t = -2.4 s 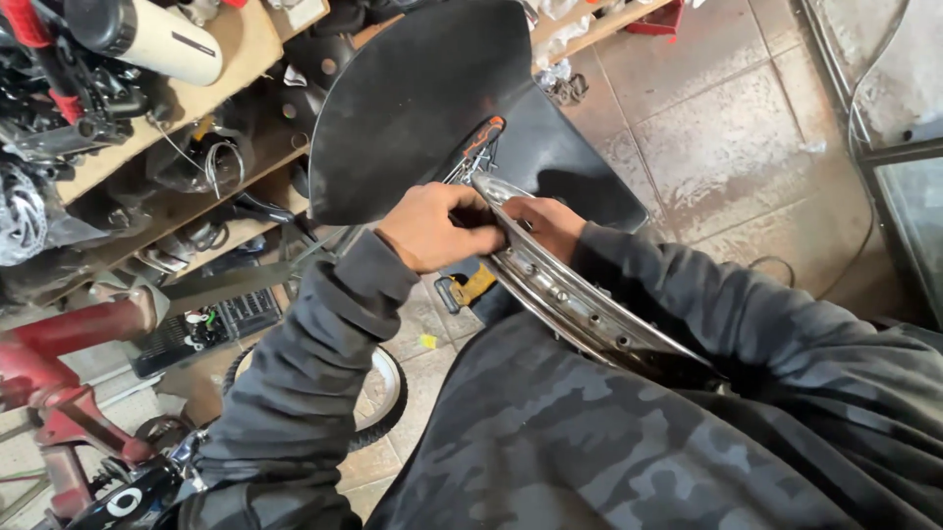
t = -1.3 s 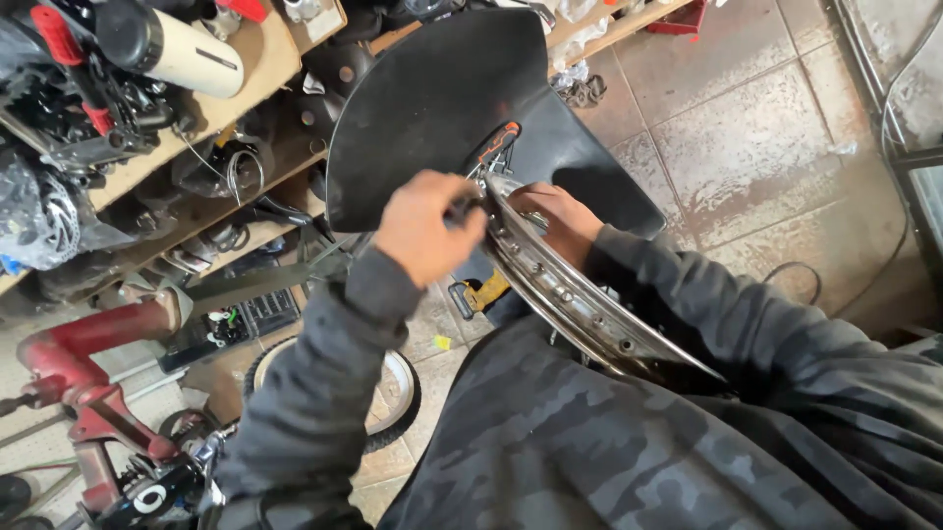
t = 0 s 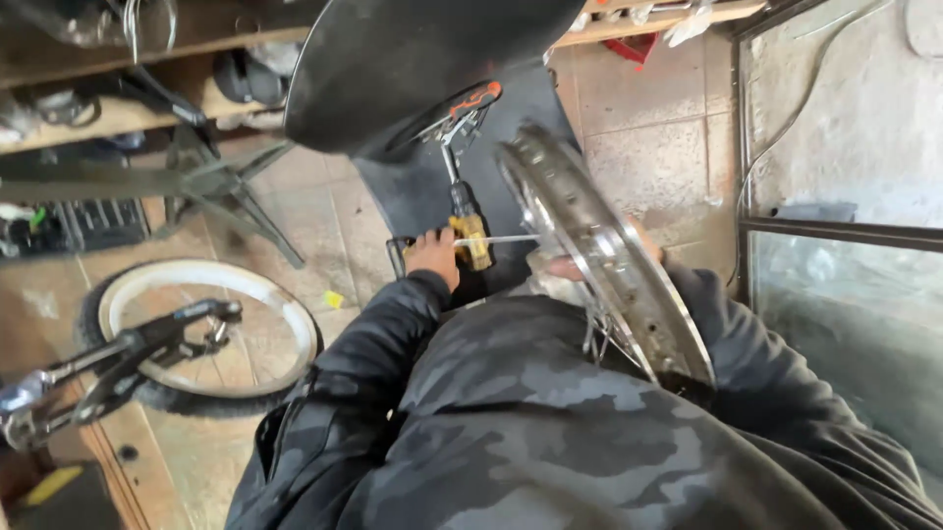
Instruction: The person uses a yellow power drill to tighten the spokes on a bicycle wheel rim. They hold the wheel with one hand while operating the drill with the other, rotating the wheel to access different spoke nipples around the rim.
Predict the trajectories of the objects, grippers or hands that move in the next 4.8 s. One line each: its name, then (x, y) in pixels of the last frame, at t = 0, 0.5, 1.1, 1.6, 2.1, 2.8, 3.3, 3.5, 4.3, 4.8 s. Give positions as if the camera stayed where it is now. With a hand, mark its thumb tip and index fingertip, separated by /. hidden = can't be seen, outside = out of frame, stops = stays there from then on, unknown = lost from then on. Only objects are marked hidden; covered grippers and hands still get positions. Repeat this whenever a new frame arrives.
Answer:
yellow power drill: (466, 238) (418, 250) (348, 312) (368, 289) (409, 270) (384, 234) (374, 242) (385, 242) (394, 251) (346, 269)
chrome spoked wheel rim: (597, 265) (600, 275) (585, 289) (592, 294) (610, 298) (611, 302) (615, 300) (596, 299) (631, 297) (626, 295)
left hand: (454, 269)/(447, 229) (426, 278)/(410, 249) (379, 364)/(404, 301) (411, 345)/(421, 277) (458, 330)/(483, 257) (441, 305)/(460, 258) (424, 313)/(446, 256) (442, 316)/(461, 268) (464, 319)/(479, 258) (398, 340)/(434, 276)
right hand: (569, 271)/(557, 221) (609, 265)/(595, 244) (589, 298)/(570, 290) (574, 308)/(559, 303) (590, 316)/(579, 318) (589, 321)/(575, 304) (593, 307)/(574, 285) (577, 274)/(562, 275) (598, 303)/(571, 260) (593, 304)/(569, 258)

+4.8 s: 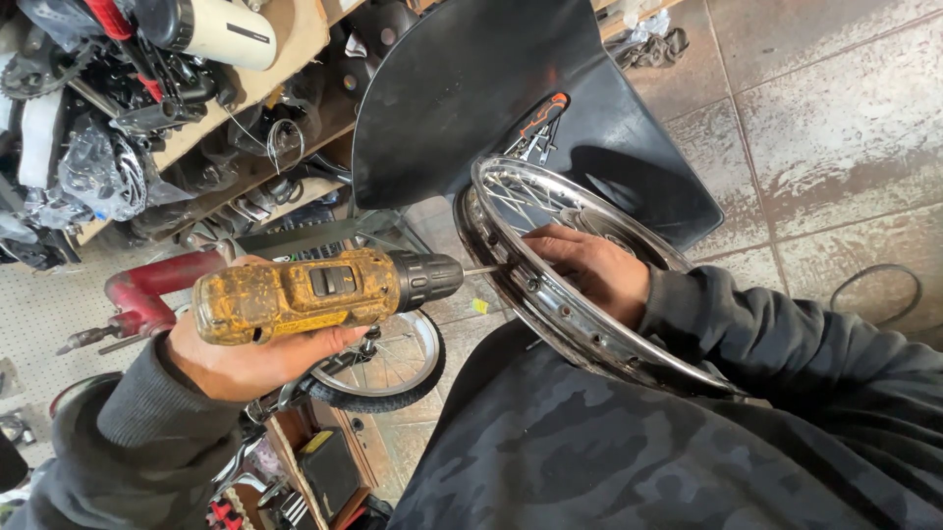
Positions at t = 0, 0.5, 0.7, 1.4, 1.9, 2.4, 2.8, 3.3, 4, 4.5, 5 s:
yellow power drill: (324, 293) (345, 332) (362, 338) (338, 334) (343, 336) (331, 321) (337, 305) (331, 272) (332, 283) (366, 328) (336, 275)
chrome spoked wheel rim: (582, 284) (578, 285) (579, 282) (575, 286) (579, 285) (580, 291) (579, 294) (575, 299) (577, 302) (586, 294) (595, 293)
left hand: (342, 345)/(373, 291) (352, 365)/(381, 306) (359, 375)/(355, 299) (345, 371)/(353, 310) (348, 374)/(338, 316) (346, 355)/(361, 322) (352, 340)/(355, 306) (349, 308)/(366, 260) (346, 323)/(366, 284) (346, 385)/(364, 312) (369, 312)/(380, 273)
right hand: (546, 297)/(512, 256) (540, 300)/(509, 259) (540, 290)/(514, 251) (566, 264)/(523, 233) (526, 243)/(498, 226) (521, 255)/(502, 251) (521, 261)/(505, 263) (523, 262)/(505, 262) (525, 271)/(508, 271) (563, 276)/(542, 277) (571, 267)/(557, 269)

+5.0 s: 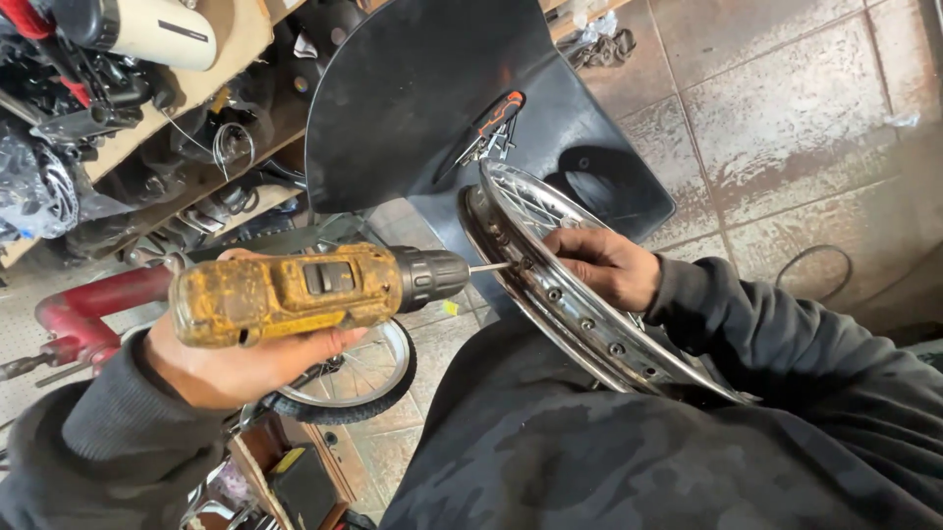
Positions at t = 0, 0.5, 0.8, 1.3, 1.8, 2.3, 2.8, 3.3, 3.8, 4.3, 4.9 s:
yellow power drill: (312, 291) (315, 232) (315, 224) (303, 219) (306, 217) (283, 219) (293, 208) (305, 195) (304, 187) (299, 185) (337, 230)
chrome spoked wheel rim: (581, 294) (575, 291) (574, 290) (570, 288) (572, 290) (573, 291) (572, 290) (575, 289) (574, 295) (574, 296) (601, 266)
left hand: (350, 329)/(361, 287) (354, 302)/(365, 244) (353, 283)/(358, 248) (347, 280)/(356, 246) (349, 282)/(360, 240) (338, 284)/(350, 241) (343, 271)/(353, 238) (351, 264)/(362, 221) (347, 257)/(361, 218) (342, 255)/(355, 214) (375, 259)/(360, 232)
right hand: (556, 269)/(541, 271) (553, 283)/(541, 275) (561, 286)/(542, 276) (554, 290)/(535, 277) (553, 291)/(532, 274) (571, 290)/(528, 260) (566, 294)/(527, 265) (556, 292)/(525, 268) (553, 292)/(523, 268) (554, 294)/(522, 269) (613, 248)/(580, 225)

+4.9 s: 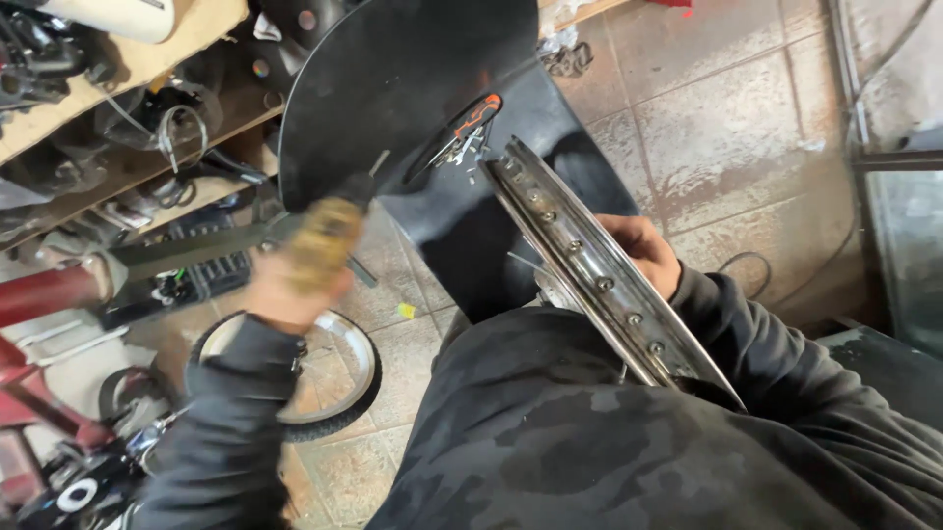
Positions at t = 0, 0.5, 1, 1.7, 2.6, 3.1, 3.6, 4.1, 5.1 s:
yellow power drill: (327, 238) (460, 291) stops
chrome spoked wheel rim: (592, 280) (576, 268) (551, 291) (551, 291) (557, 300) (551, 300) (558, 306) (554, 296) (556, 296)
left hand: (356, 269)/(340, 240) (449, 220)/(444, 214) (452, 210)/(447, 191) (472, 239)/(445, 220) (479, 266)/(465, 244) (484, 266)/(470, 249) (488, 260)/(482, 251) (439, 163)/(421, 159) (433, 186)/(422, 174)
right hand: (606, 262)/(569, 239) (571, 221)/(547, 205) (498, 229)/(482, 218) (489, 231)/(478, 222) (482, 256)/(480, 247) (503, 259)/(494, 203) (514, 283)/(514, 271) (520, 273)/(512, 269) (503, 251)/(489, 236)

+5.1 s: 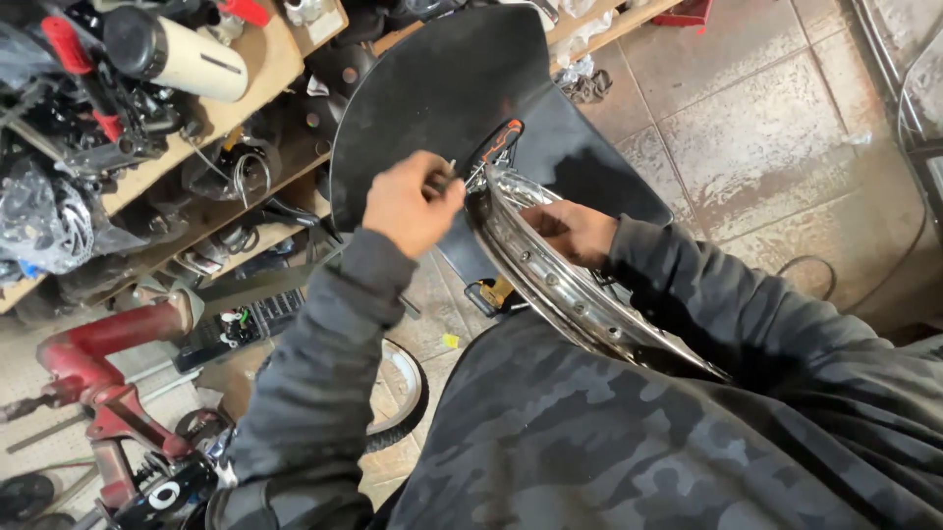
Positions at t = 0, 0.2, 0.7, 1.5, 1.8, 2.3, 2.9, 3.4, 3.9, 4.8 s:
yellow power drill: (498, 291) (498, 291) (498, 291) (527, 251) (521, 260) (326, 347) (362, 366) (364, 363) (386, 345) (376, 351)
chrome spoked wheel rim: (582, 291) (596, 296) (576, 295) (596, 313) (562, 287) (569, 295) (578, 298) (588, 295) stops
left hand: (460, 191)/(449, 182) (523, 266)/(520, 242) (435, 186)/(423, 185) (512, 270)/(502, 244) (506, 303)/(479, 261) (374, 362)/(367, 342) (385, 391)/(391, 349) (392, 395)/(386, 321) (402, 382)/(398, 318) (390, 383)/(383, 314)
right hand: (528, 251)/(514, 239) (523, 234)/(517, 231) (527, 249)/(519, 234) (530, 277)/(544, 268) (538, 291)/(555, 280) (536, 275)/(548, 265) (541, 280)/(549, 273) (543, 285)/(548, 276) (542, 280)/(542, 269) (539, 288)/(538, 269)

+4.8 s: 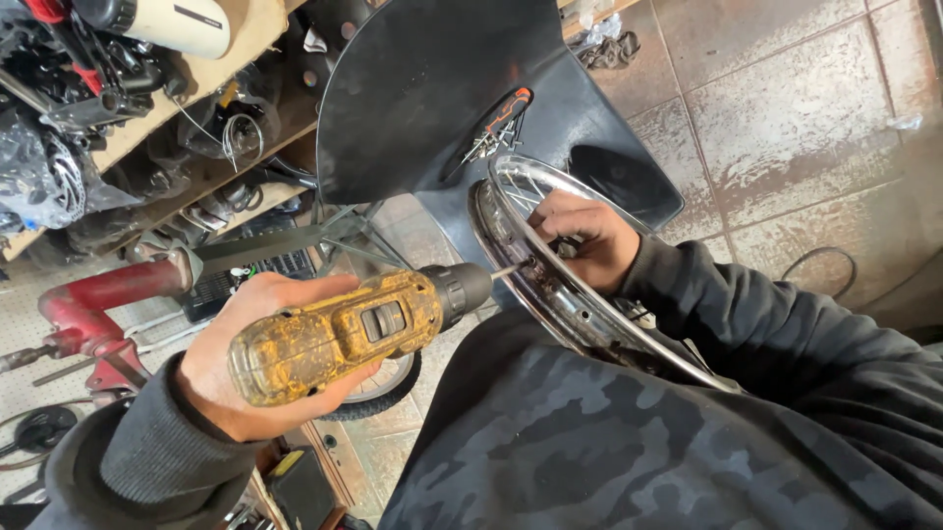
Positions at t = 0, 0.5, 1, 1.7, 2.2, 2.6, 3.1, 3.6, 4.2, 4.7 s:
yellow power drill: (361, 328) (365, 331) (330, 264) (318, 251) (342, 165) (340, 192) (342, 217) (335, 231) (277, 226) (332, 223)
chrome spoked wheel rim: (589, 283) (590, 283) (576, 276) (573, 271) (565, 281) (563, 275) (565, 275) (569, 272) (584, 280) (594, 279)
left hand: (365, 369)/(359, 294) (370, 372)/(367, 318) (367, 306)/(384, 268) (356, 303)/(374, 255) (352, 199)/(393, 170) (353, 252)/(370, 189) (357, 265)/(382, 212) (351, 284)/(377, 220) (334, 284)/(335, 226) (360, 274)/(382, 232)
right hand: (538, 267)/(537, 247) (536, 267)/(530, 248) (534, 260)/(522, 233) (533, 265)/(520, 236) (522, 251)/(514, 229) (523, 248)/(513, 225) (521, 247)/(507, 219) (531, 254)/(515, 227) (554, 267)/(536, 235) (581, 269)/(567, 249)

